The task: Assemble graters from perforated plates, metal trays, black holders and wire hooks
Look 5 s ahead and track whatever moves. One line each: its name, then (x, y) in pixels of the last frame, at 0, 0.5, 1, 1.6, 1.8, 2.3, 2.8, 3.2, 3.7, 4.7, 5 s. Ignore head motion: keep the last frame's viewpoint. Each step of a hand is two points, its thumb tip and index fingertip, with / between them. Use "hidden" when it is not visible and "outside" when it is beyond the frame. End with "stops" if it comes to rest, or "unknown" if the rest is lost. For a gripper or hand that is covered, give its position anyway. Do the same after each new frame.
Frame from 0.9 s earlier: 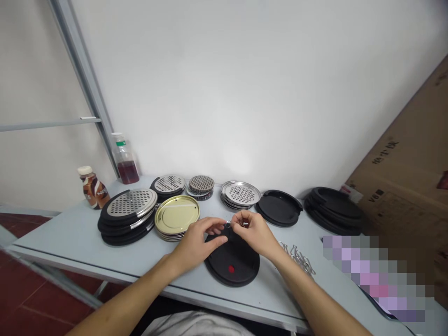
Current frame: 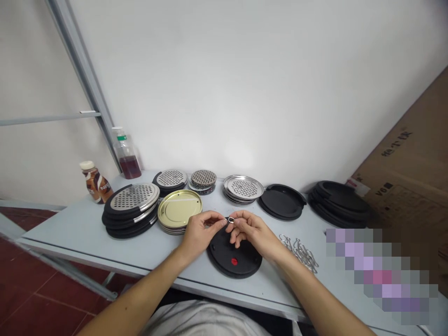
left hand: (227, 221)/(226, 222) (227, 222)/(227, 221) (226, 220)/(226, 220) (226, 222)/(226, 219) (226, 224)/(228, 216) (225, 226)/(231, 221) (228, 226)/(232, 220) (228, 226)/(233, 221) (230, 230)/(236, 224) stops
right hand: (234, 218)/(232, 218) (229, 226)/(225, 223) (230, 228)/(219, 222) (236, 221)/(228, 218) (236, 220)/(228, 218) (230, 225)/(221, 223) (232, 221)/(226, 231) (234, 223)/(231, 231) (234, 224)/(236, 232) (236, 225)/(232, 225) (237, 226)/(233, 225)

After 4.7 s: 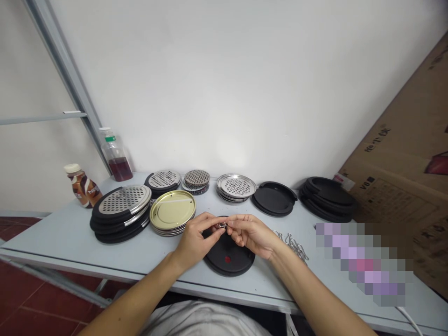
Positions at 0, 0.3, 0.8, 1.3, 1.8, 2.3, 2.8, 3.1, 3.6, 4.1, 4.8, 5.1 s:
small wire hook: (223, 226) (224, 226) (222, 227) (221, 232) (220, 234) (220, 239) (219, 236) (218, 234) (224, 231) stops
left hand: (221, 229)/(230, 219) (224, 231)/(229, 221) (224, 231)/(224, 223) (225, 234)/(228, 222) (230, 241)/(226, 232) (230, 244)/(231, 232) (227, 239)/(227, 234) (226, 237)/(227, 229) (223, 233)/(231, 227) (223, 232)/(231, 225) (224, 233)/(228, 232) (224, 233)/(227, 232)
right hand: (228, 224)/(225, 224) (229, 224)/(226, 225) (227, 227)/(224, 228) (226, 233)/(222, 231) (226, 235)/(223, 237) (223, 237)/(221, 242) (226, 237)/(222, 238) (224, 238)/(221, 237) (229, 229)/(227, 230) (227, 232)/(226, 232) (228, 234)/(227, 241) (228, 235)/(226, 242)

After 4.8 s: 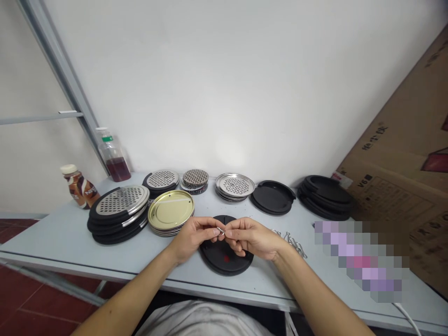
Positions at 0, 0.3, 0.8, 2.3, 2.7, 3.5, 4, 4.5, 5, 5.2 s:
left hand: (222, 233)/(227, 231) (223, 232)/(225, 231) (220, 231)/(224, 229) (218, 229)/(230, 226) (220, 226)/(223, 226) (218, 226)/(223, 225) (220, 227)/(223, 228) (220, 230)/(222, 230) (216, 226)/(221, 226) (213, 224)/(218, 224)
right hand: (226, 233)/(225, 240) (226, 235)/(224, 242) (225, 235)/(222, 241) (224, 232)/(227, 239) (224, 229)/(224, 237) (222, 226)/(226, 238) (221, 230)/(230, 240) (222, 232)/(233, 243) (221, 231)/(234, 242) (218, 230)/(223, 243)

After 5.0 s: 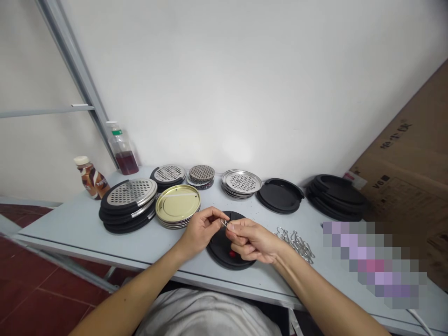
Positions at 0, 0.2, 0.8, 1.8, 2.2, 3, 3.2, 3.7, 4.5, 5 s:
round grater with black holder: (229, 245) (229, 245) (229, 245) (229, 245) (229, 245) (229, 245) (229, 245) (229, 245) (229, 254) (229, 254)
small wire hook: (225, 224) (222, 223) (221, 220) (219, 220) (224, 216) (226, 211) (225, 214) stops
left hand: (223, 220)/(228, 221) (219, 219)/(225, 219) (217, 220)/(223, 219) (215, 214)/(221, 213) (219, 215)/(220, 211) (219, 213)/(220, 208) (221, 215)/(222, 211) (224, 215)/(228, 214) (221, 217)/(226, 217) (219, 218)/(225, 218)
right hand: (229, 225)/(241, 237) (225, 224)/(230, 237) (224, 225)/(226, 238) (223, 225)/(230, 243) (229, 216)/(228, 224) (233, 208)/(231, 221) (228, 214)/(228, 222) (230, 219)/(225, 216) (235, 221)/(227, 218) (235, 222)/(228, 223)

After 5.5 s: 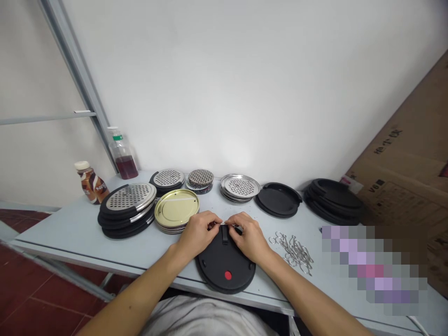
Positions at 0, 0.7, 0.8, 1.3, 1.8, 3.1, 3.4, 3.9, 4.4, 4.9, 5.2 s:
round grater with black holder: (227, 259) (226, 259) (226, 259) (227, 258) (227, 259) (226, 259) (226, 259) (230, 259) (229, 253) (226, 250) (229, 248)
small wire hook: (224, 222) (223, 223) (223, 224) (223, 223) (224, 223) (228, 222) (228, 223) (234, 221) (233, 219) (230, 217) (229, 216)
left hand: (216, 224)/(223, 225) (216, 225)/(225, 224) (216, 226)/(226, 224) (217, 228)/(228, 226) (217, 228)/(229, 227) (217, 227)/(226, 220) (216, 227)/(227, 220) (227, 235)/(231, 224) (234, 304)/(241, 246) (226, 299)/(237, 244) (227, 292)/(236, 242)
right hand: (233, 228)/(225, 227) (233, 228)/(223, 228) (233, 228)/(222, 228) (232, 228)/(221, 228) (232, 229)/(224, 229) (236, 227)/(229, 221) (237, 226)/(229, 221) (240, 217)/(234, 211) (240, 218)/(232, 216) (233, 294)/(231, 233) (238, 280)/(237, 235)

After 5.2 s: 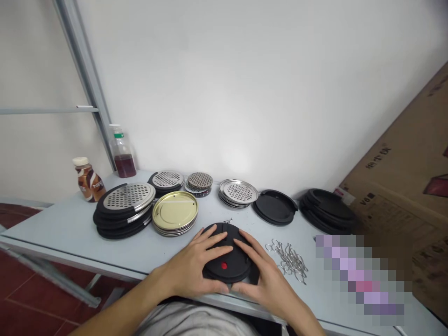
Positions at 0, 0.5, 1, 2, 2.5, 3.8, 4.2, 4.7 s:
round grater with black holder: (227, 253) (229, 243) (212, 222) (132, 186) hidden (128, 191) stops
round gold metal tray: (175, 210) (175, 210) (175, 210) (175, 210) (175, 210) (176, 208) (177, 209) (207, 199)
left hand: (223, 298)/(234, 247) (225, 266)/(230, 239) (209, 226)/(210, 216) (118, 181)/(116, 169) unknown
right hand: (234, 286)/(235, 240) (242, 265)/(259, 226) (231, 276)/(232, 242) unknown

